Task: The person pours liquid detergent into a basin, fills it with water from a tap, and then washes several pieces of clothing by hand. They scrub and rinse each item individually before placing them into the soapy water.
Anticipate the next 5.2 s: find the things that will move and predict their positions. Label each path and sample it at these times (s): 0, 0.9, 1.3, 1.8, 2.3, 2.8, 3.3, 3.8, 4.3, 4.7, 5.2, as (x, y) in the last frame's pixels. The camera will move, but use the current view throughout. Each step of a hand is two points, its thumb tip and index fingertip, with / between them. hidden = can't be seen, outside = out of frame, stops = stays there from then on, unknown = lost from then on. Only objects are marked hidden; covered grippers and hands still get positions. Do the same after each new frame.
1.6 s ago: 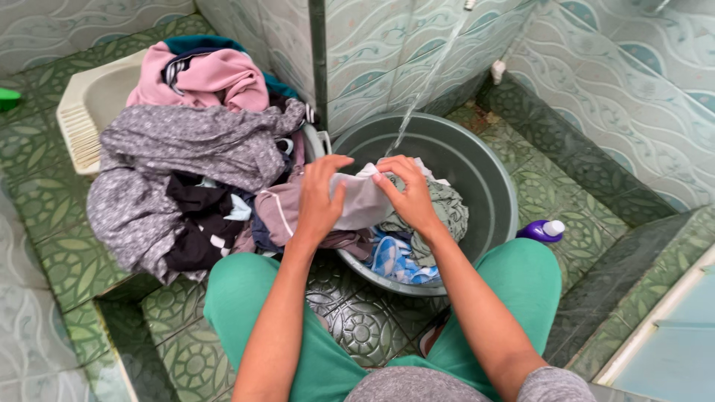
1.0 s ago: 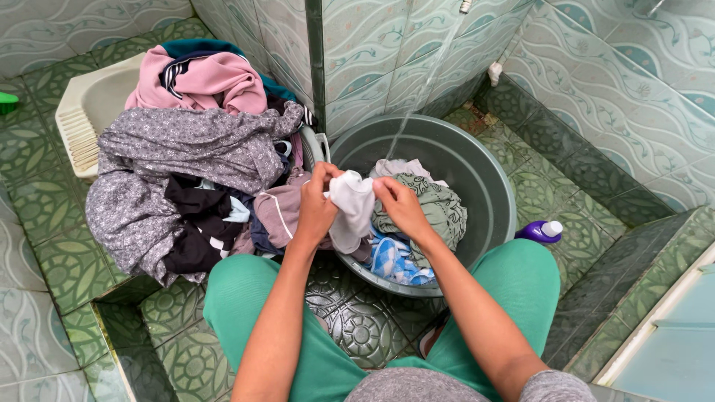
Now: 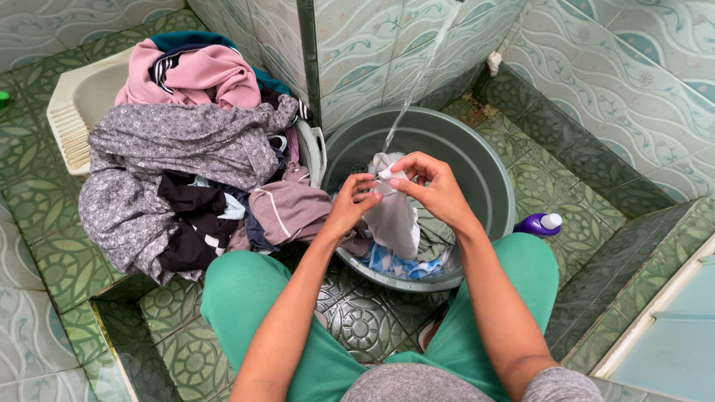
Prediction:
small white garment: (393, 210) (370, 201) (394, 196) (360, 195) (394, 172) (398, 162) stops
mauve garment with white piping: (290, 211) (290, 211) (290, 211) (290, 211) (290, 211) (318, 211) (352, 193) (346, 204) (315, 212) (313, 193) (338, 196)
left hand: (381, 198)/(371, 178) (350, 175)/(341, 158) (381, 195)/(378, 181) (313, 162)/(297, 146) (301, 174)/(293, 159) (316, 203)/(304, 198) (296, 207)/(296, 168) (283, 197)/(276, 185) (264, 182)/(264, 183) (286, 184)/(262, 161) (305, 183)/(285, 174)
right hand: (393, 184)/(396, 174) (390, 168)/(383, 167) (401, 166)/(392, 165) (402, 184)/(403, 158) (423, 139)/(419, 129) (331, 227)/(336, 180) (411, 155)/(409, 144) (413, 194)/(414, 172) (313, 183)/(312, 176) (343, 166)/(339, 153) (392, 180)/(395, 166)

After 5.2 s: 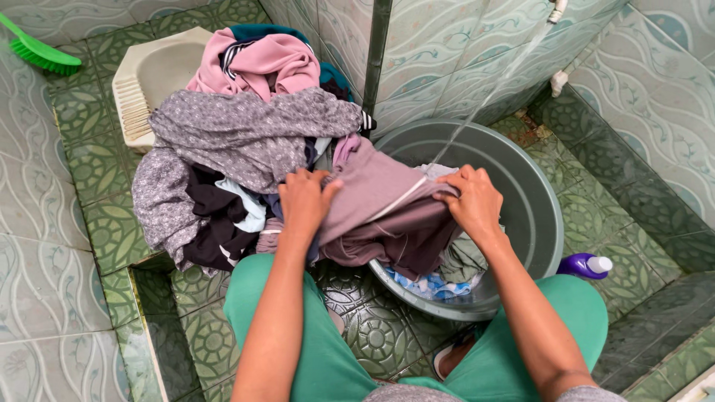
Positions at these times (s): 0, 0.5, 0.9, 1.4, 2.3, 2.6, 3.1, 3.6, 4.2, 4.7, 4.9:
mauve garment with white piping: (380, 209) (387, 226) (379, 201) (418, 216) (400, 213) (448, 207) (422, 218) (406, 214) (479, 228) (415, 218) (416, 223)
left hand: (343, 188)/(324, 175) (381, 207)/(375, 205) (317, 194)/(310, 181) (351, 190)/(343, 166) (327, 210)/(329, 162) (353, 195)/(350, 155) (329, 154)/(334, 151) (299, 173)/(304, 163) (404, 166)/(404, 155) (344, 211)/(342, 209) (362, 198)/(368, 188)
right hand: (434, 195)/(439, 181) (357, 189)/(380, 146) (396, 175)/(389, 154) (479, 196)/(470, 178) (426, 163)/(411, 146) (539, 160)/(529, 141) (465, 215)/(466, 185) (394, 172)/(399, 161) (471, 194)/(482, 187) (417, 205)/(429, 198) (398, 219)/(405, 198)

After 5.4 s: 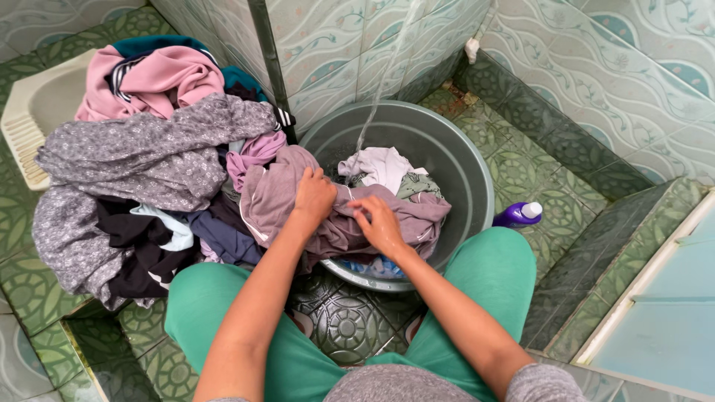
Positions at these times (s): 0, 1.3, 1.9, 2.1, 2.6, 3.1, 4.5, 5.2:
mauve garment with white piping: (341, 218) (311, 209) (311, 206) (317, 207) (325, 213) (350, 201) (367, 220) (355, 232)
left hand: (325, 196)/(326, 194) (327, 166)/(332, 161) (298, 144)/(299, 136) (298, 160)/(298, 150) (255, 200)/(268, 172) (273, 199)/(263, 174) (289, 211)/(285, 187) (218, 163)/(211, 156)
right hand: (355, 214)/(350, 205) (343, 168)/(338, 158) (385, 205)/(375, 200) (410, 188)/(402, 184) (293, 214)/(287, 167) (416, 145)/(422, 133) (370, 193)/(372, 167) (297, 192)/(290, 164)

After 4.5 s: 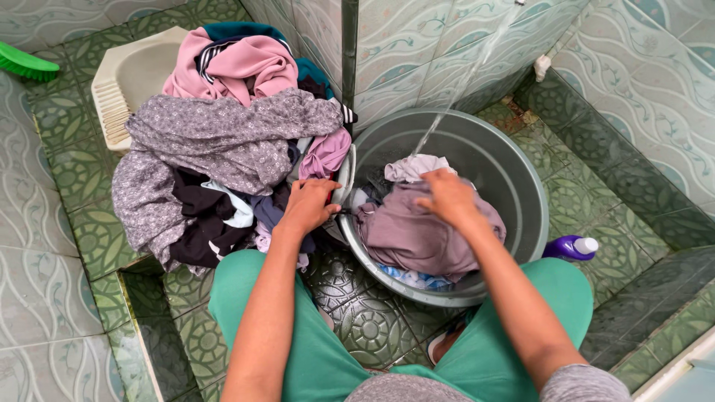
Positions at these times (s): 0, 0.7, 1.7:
grey floral garment: (209, 141) (203, 143) (248, 174)
left hand: (339, 209)/(338, 185) (282, 154)/(276, 147) (325, 167)/(328, 140)
right hand: (419, 204)/(425, 178) (350, 192)/(348, 165) (413, 208)/(427, 155)

